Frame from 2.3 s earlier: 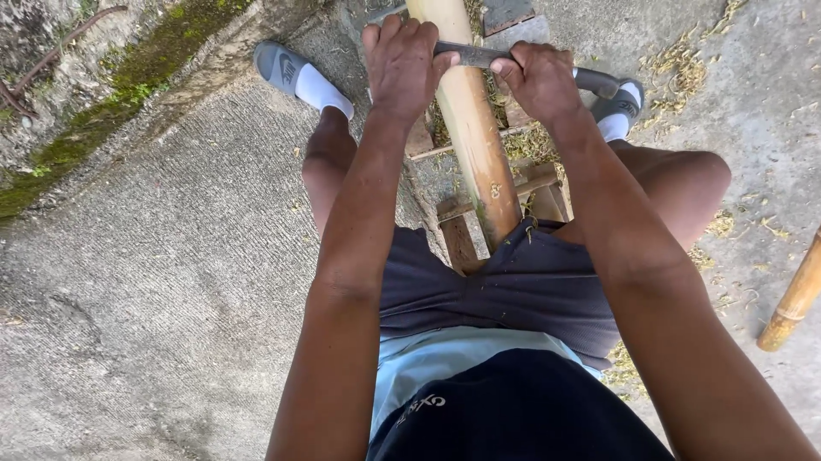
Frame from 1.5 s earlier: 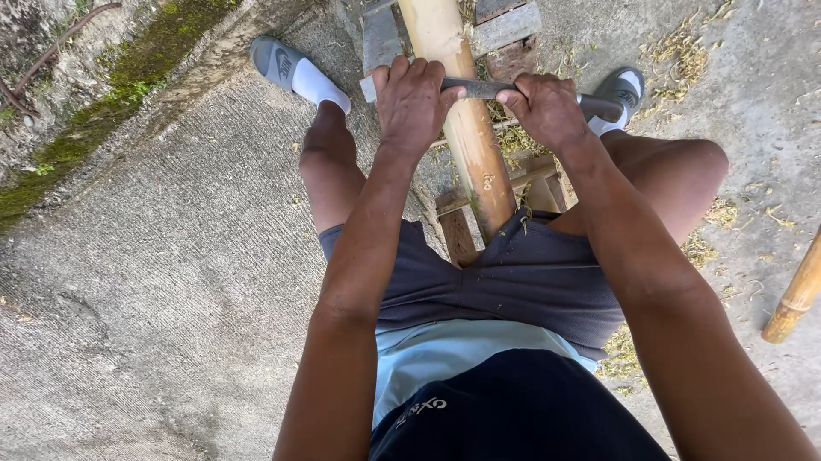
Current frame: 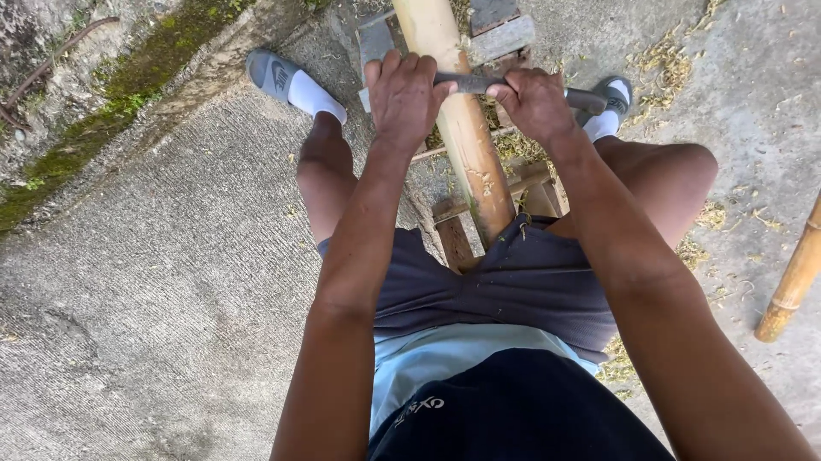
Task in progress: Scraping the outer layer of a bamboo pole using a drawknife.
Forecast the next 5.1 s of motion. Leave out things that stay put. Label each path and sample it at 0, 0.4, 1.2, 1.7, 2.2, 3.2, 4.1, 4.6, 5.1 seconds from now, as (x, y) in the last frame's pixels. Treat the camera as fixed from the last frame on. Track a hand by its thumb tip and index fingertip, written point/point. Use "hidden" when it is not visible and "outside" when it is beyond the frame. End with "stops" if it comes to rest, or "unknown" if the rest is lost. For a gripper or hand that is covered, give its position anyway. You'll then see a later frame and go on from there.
long steel knife with dark handle: (478, 85) (490, 147) (478, 49) (477, 68) (485, 127) (477, 64) (479, 71) (483, 95) (491, 158)
left hand: (456, 89)/(430, 79) (469, 156)/(442, 152) (453, 48)/(431, 31) (457, 73)/(434, 53) (463, 135)/(438, 124) (455, 63)/(431, 43) (461, 69)/(440, 51) (464, 96)/(444, 82) (469, 165)/(447, 160)
right hand: (487, 90)/(513, 96) (501, 152)/(526, 158) (487, 56)/(510, 64) (485, 75)/(505, 81) (493, 131)/(520, 138) (485, 72)/(503, 82) (488, 80)/(506, 93) (493, 100)/(512, 109) (504, 161)/(521, 162)

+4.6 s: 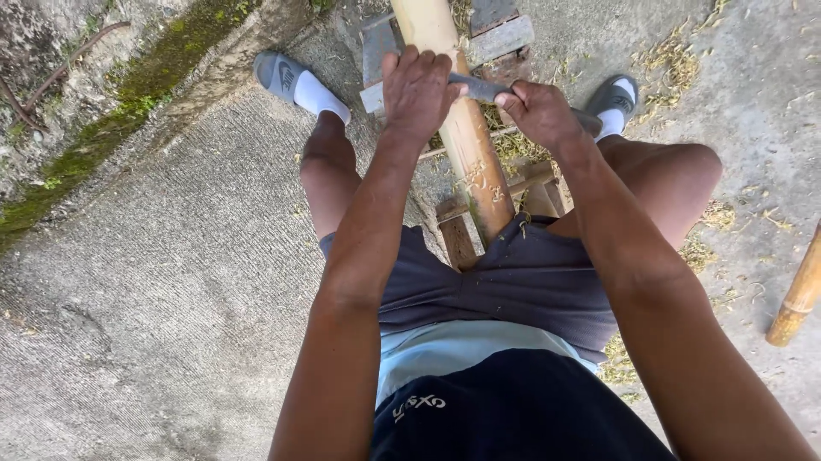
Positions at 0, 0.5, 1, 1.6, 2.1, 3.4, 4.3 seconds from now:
long steel knife with dark handle: (485, 91) (494, 155) (478, 70) (478, 105) (484, 144) (473, 70) (479, 112)
left hand: (466, 92)/(445, 78) (471, 161)/(449, 157) (456, 66)/(434, 51) (456, 107)/(435, 95) (459, 153)/(438, 147) (451, 65)/(433, 40) (458, 113)/(439, 100)
right hand: (495, 96)/(515, 106) (506, 158)/(524, 158) (488, 76)/(507, 82) (485, 109)/(512, 118) (491, 150)/(512, 151) (480, 78)/(499, 84) (486, 117)/(509, 126)

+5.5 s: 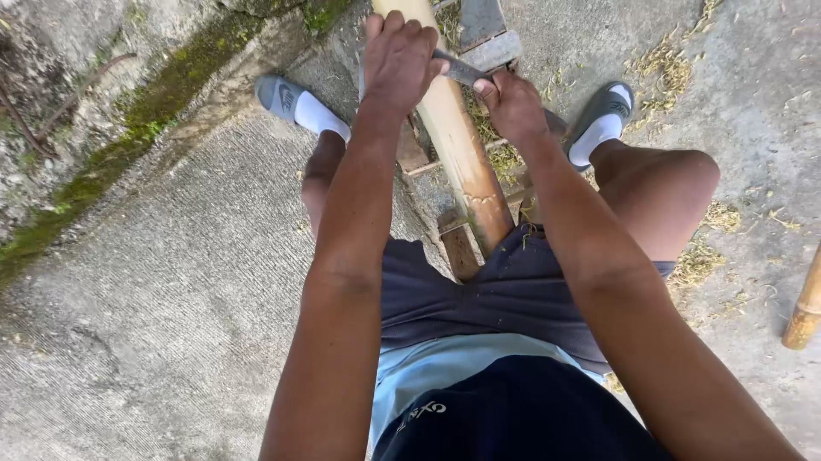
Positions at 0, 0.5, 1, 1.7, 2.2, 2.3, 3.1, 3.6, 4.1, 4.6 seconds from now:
long steel knife with dark handle: (467, 74) (470, 64) (472, 71) (478, 91) (495, 169) (491, 183) (466, 125) (488, 192) (467, 116) (499, 203)
left hand: (449, 69)/(427, 54) (454, 56)/(439, 35) (458, 61)/(442, 42) (460, 83)/(442, 73) (472, 176)/(454, 176) (467, 189)/(448, 184) (434, 138)/(415, 136) (460, 203)/(443, 201) (434, 123)/(416, 122) (473, 215)/(456, 214)
right hand: (477, 79)/(493, 87) (479, 74)/(495, 87) (483, 81)/(498, 94) (486, 97)/(507, 108) (506, 169)/(525, 170) (505, 183)/(524, 180) (476, 125)/(512, 122) (503, 191)/(530, 187) (477, 115)/(511, 117) (512, 200)/(536, 191)

